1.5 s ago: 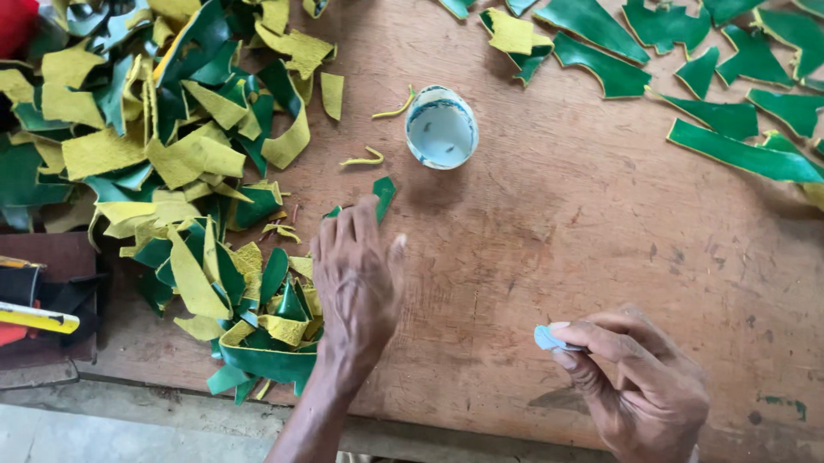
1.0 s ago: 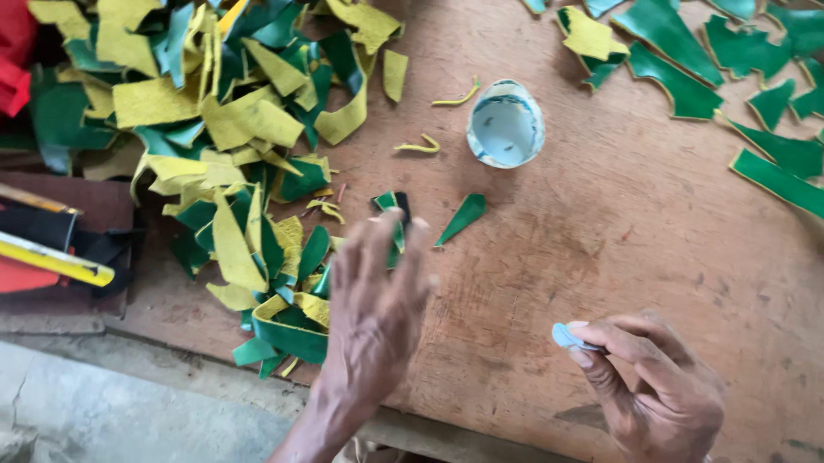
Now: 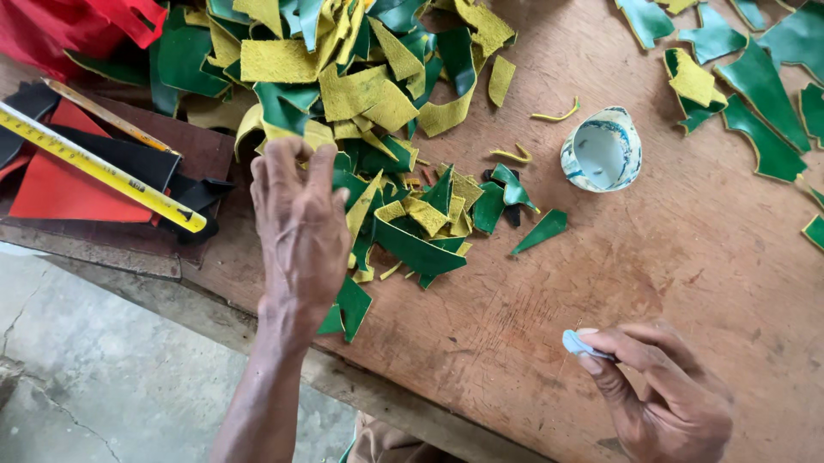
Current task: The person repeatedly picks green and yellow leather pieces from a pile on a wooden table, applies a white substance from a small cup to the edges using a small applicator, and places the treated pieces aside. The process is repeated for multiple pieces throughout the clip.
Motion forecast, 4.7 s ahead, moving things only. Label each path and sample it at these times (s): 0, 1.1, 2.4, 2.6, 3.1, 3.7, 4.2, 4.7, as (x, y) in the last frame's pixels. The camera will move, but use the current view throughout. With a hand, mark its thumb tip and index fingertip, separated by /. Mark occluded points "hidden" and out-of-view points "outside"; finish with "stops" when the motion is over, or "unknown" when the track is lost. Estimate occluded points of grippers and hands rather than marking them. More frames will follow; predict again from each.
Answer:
small light blue applicator: (581, 343) (712, 372) (600, 281) (621, 263) (634, 229) (633, 147) (605, 279) (587, 300)
boot-shaped green leather piece: (283, 108) (563, 296) (583, 293) (595, 293) stops
pointed yellow leather scrap: (359, 212) (345, 247) stops
left hand: (340, 194)/(330, 155) (555, 325)/(556, 256) (555, 310)/(551, 297) (550, 311)/(551, 299) (549, 307)/(547, 296) stops
right hand: (586, 350)/(598, 332) (715, 376)/(739, 367) (609, 280)/(610, 267) (617, 280)/(619, 270) (632, 249)/(634, 231) (635, 158)/(642, 146) (607, 284)/(597, 277) (599, 297)/(582, 288)

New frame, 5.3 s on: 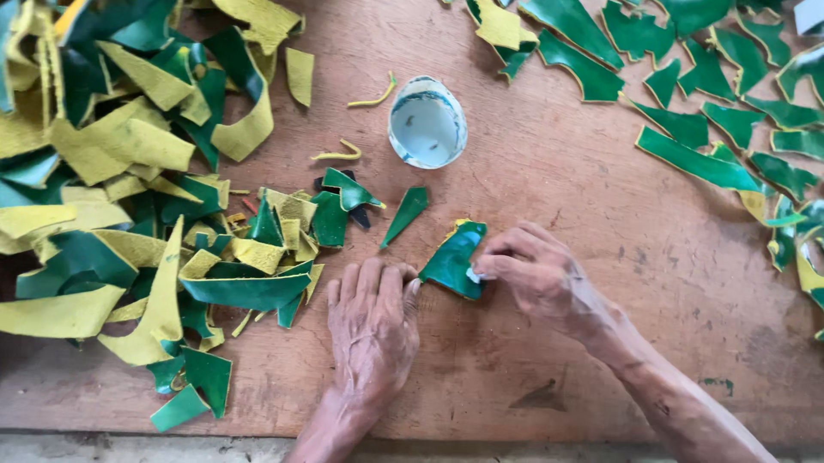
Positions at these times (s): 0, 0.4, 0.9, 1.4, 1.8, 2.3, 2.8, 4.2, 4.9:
small light blue applicator: (475, 274) (457, 261) (470, 229) (442, 251) (475, 296) (478, 290) (466, 271) (499, 202) (480, 281)
right hand: (509, 277)/(482, 275) (465, 267)/(460, 263) (473, 236)/(473, 221) (463, 257)/(444, 251) (518, 304)/(476, 292) (493, 289)/(479, 281) (483, 275)/(475, 263) (496, 210)/(501, 199) (506, 284)/(485, 278)

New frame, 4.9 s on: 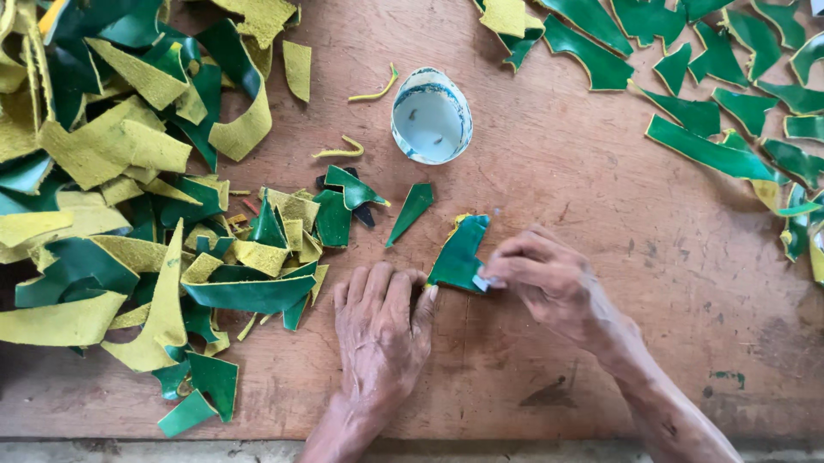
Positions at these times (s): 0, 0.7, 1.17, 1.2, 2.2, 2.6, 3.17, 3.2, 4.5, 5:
small light blue applicator: (484, 280) (486, 216) (483, 222) (484, 226) (493, 219) (515, 219) (595, 379) (601, 377) (572, 304) (445, 275)
boot-shaped green leather piece: (460, 257) (461, 259) (461, 260) (462, 262) (463, 257) (488, 283) (601, 163) (602, 160) (603, 123) (603, 123)
small kite-shaped green leather piece: (412, 210) (412, 210) (412, 210) (412, 210) (412, 210) (412, 210) (412, 210) (412, 210) (471, 261) (449, 259)
left hand: (434, 295)/(421, 283) (434, 294)/(422, 283) (436, 293)/(422, 286) (436, 293)/(422, 286) (434, 291)/(422, 282) (450, 306)/(445, 296) (565, 159)/(559, 152) (570, 149)/(565, 141) (486, 307)/(476, 257) (414, 313)/(411, 294)
right hand: (511, 282)/(489, 278) (483, 221)/(484, 206) (488, 230)/(486, 217) (486, 231)/(485, 218) (499, 227)/(495, 213) (516, 223)/(515, 208) (590, 380)/(613, 375) (595, 378)/(618, 373) (573, 309)/(581, 291) (454, 284)/(446, 270)

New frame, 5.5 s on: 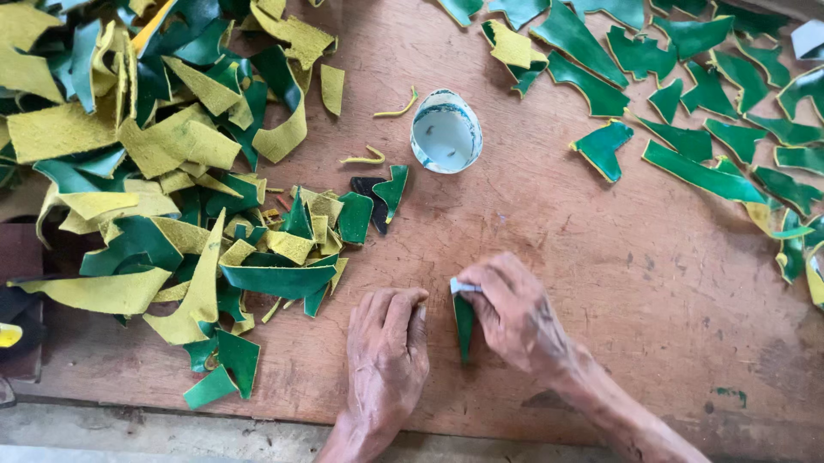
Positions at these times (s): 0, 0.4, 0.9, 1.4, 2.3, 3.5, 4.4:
small light blue applicator: (462, 286) (507, 268) (472, 299) (485, 279) (467, 313) (467, 314) (578, 365)
small kite-shaped green leather piece: (463, 319) (473, 326) (467, 303) (468, 294) (477, 296) (480, 290) (607, 271)
left hand: (421, 312)/(419, 293) (493, 385)/(466, 341) (455, 338)/(448, 330) (449, 340)/(441, 339) (449, 341)/(444, 332) (445, 334)/(423, 305) (567, 278)/(607, 229)
right hand: (464, 285)/(463, 269) (506, 272)/(509, 262) (467, 307)/(471, 296) (476, 305)/(479, 292) (466, 315)/(469, 298) (464, 322)/(468, 305) (575, 365)/(590, 350)

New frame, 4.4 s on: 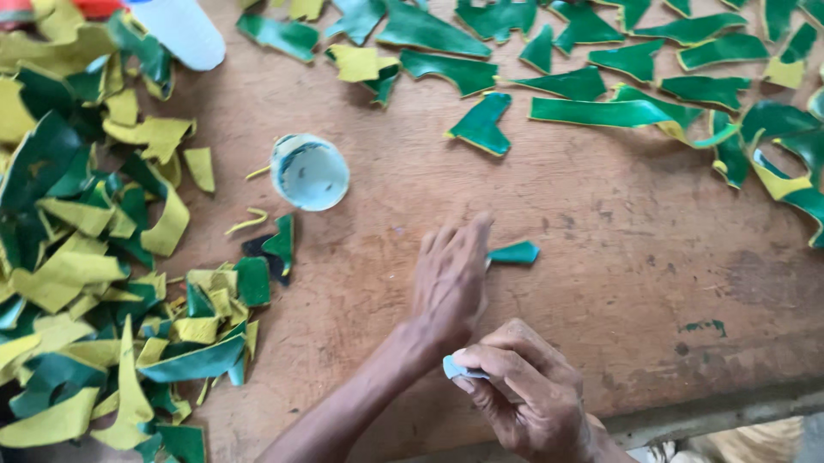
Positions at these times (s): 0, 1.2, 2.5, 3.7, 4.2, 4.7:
small light blue applicator: (458, 368) (545, 332) (427, 332) (484, 251) (408, 297) (409, 274)
small kite-shaped green leather piece: (515, 253) (549, 143) stops
long curved green leather strip: (196, 363) (196, 363) (106, 369) (415, 308) (402, 307) (413, 315)
left hand: (475, 272)/(489, 215) (513, 251)/(499, 251) (108, 380)/(108, 366) (509, 361)/(500, 286) (388, 392)/(386, 337) (387, 405)/(390, 357)
right hand: (460, 368)/(464, 351) (542, 333)/(556, 317) (429, 335)/(436, 317) (481, 259)/(489, 244) (412, 305)/(409, 294) (410, 301)/(403, 291)

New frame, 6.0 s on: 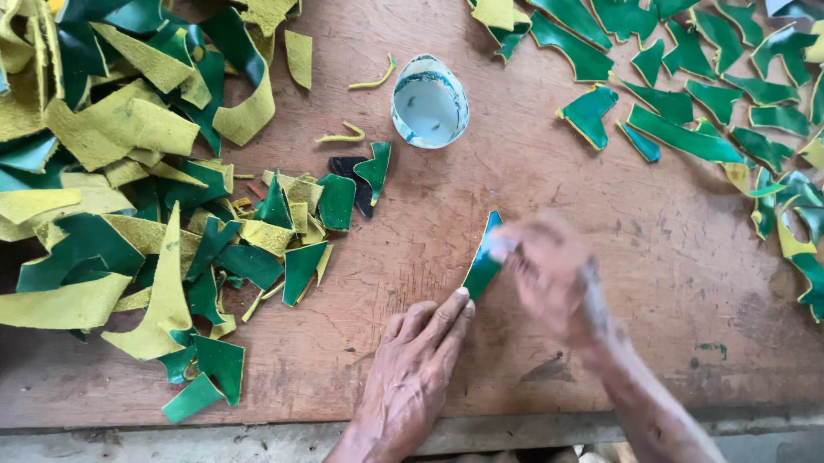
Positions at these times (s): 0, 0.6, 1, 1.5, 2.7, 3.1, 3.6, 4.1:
small light blue applicator: (500, 246) (504, 223) (483, 282) (454, 322) (455, 318) (450, 321) (494, 257) (499, 227)
left hand: (447, 360)/(463, 303) (449, 362)/(466, 306) (447, 351)/(455, 326) (414, 339)/(414, 326) (443, 353)/(422, 300) (448, 351)/(421, 287) (453, 331)/(427, 292) (453, 330)/(429, 308)
right hand: (499, 251)/(494, 238) (504, 231)/(508, 216) (480, 292)/(481, 279) (461, 326)/(459, 312) (464, 322)/(460, 307) (450, 330)/(455, 311) (484, 260)/(489, 248) (492, 234)/(495, 222)

